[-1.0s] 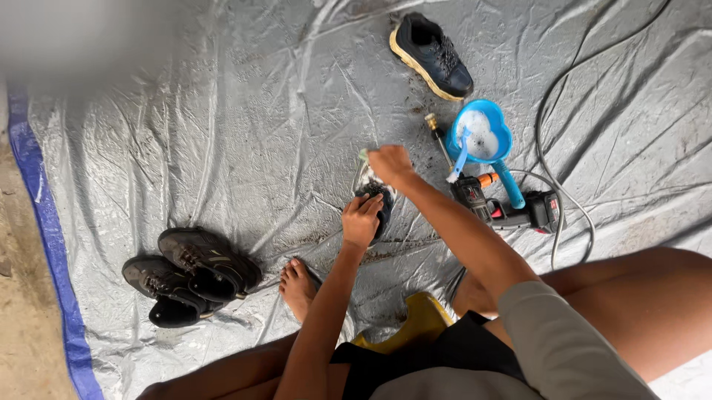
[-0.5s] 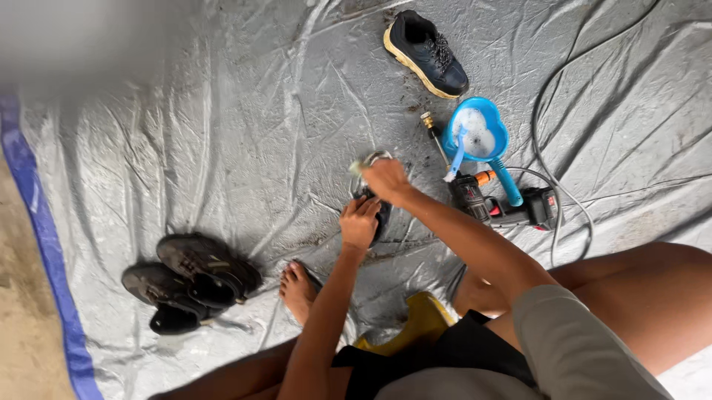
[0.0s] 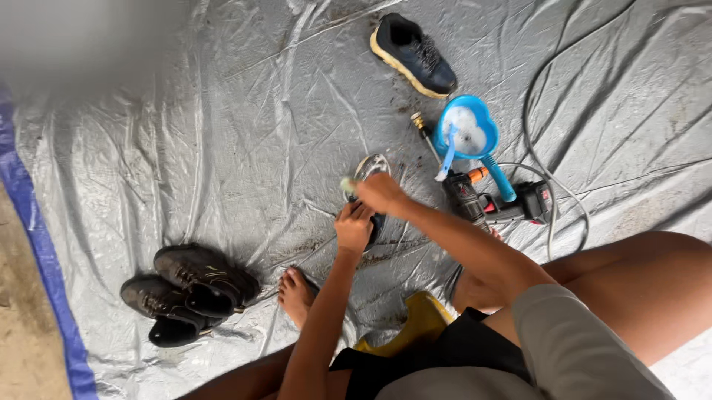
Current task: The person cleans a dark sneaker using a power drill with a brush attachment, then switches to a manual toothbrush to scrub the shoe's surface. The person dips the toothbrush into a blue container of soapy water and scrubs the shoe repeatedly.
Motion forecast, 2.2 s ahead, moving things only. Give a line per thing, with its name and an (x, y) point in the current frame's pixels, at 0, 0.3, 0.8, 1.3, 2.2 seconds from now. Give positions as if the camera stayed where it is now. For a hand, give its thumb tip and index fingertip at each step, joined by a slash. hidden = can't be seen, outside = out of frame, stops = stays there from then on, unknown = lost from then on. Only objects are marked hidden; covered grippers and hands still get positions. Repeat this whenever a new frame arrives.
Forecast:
pale green scrubbing brush: (352, 184) (344, 193) (368, 176) (376, 173) (380, 195)
left hand: (367, 211)/(373, 208) (366, 214)/(371, 212) (369, 211)/(374, 212) (385, 233)/(379, 208) (381, 233)/(379, 215)
right hand: (360, 194)/(362, 193) (352, 194)/(355, 195) (372, 187)/(367, 179) (382, 187)/(371, 170) (386, 205)/(374, 188)

